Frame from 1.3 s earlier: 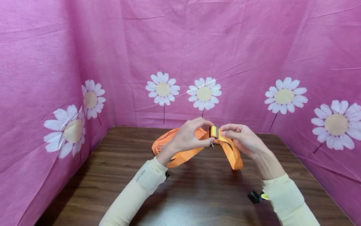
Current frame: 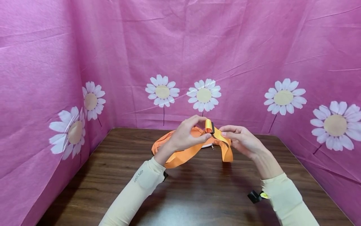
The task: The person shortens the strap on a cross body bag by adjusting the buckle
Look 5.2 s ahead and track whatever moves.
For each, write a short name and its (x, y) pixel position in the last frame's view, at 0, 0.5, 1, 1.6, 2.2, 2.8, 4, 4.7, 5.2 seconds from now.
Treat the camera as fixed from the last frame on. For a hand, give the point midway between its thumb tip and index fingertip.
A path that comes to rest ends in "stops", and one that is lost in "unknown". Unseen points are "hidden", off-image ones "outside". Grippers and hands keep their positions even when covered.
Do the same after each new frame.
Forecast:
left hand: (213, 129) (217, 134) (214, 130) (216, 135) (218, 139) (217, 140) (207, 143) (215, 140) (217, 142)
right hand: (225, 134) (224, 134) (223, 135) (224, 134) (224, 134) (231, 129) (244, 124) (226, 132) (222, 135)

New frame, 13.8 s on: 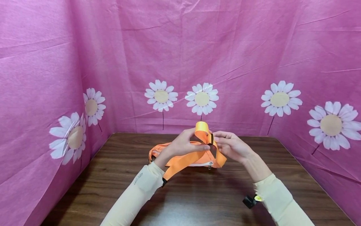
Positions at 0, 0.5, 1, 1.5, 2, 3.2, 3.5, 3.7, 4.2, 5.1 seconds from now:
orange cross body bag: (188, 157) (188, 157) (188, 157) (188, 157) (188, 156) (189, 152) (190, 151) (191, 151) (193, 151) (199, 152)
left hand: (213, 143) (213, 143) (214, 143) (212, 144) (210, 142) (197, 133) (195, 133) (194, 134) (192, 137) (170, 164)
right hand: (218, 140) (217, 137) (218, 138) (221, 134) (229, 130) (236, 125) (240, 124) (241, 123) (246, 122) (255, 120)

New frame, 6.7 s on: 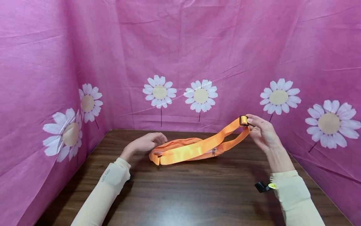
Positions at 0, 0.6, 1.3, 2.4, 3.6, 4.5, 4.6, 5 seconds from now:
orange cross body bag: (192, 150) (188, 156) (187, 158) (184, 157) stops
left hand: (163, 144) (209, 135) (212, 140) (210, 137) (211, 141) (211, 139) stops
right hand: (253, 119) (225, 131) (216, 136) (218, 138) (216, 140) (216, 137) (216, 138) (215, 141)

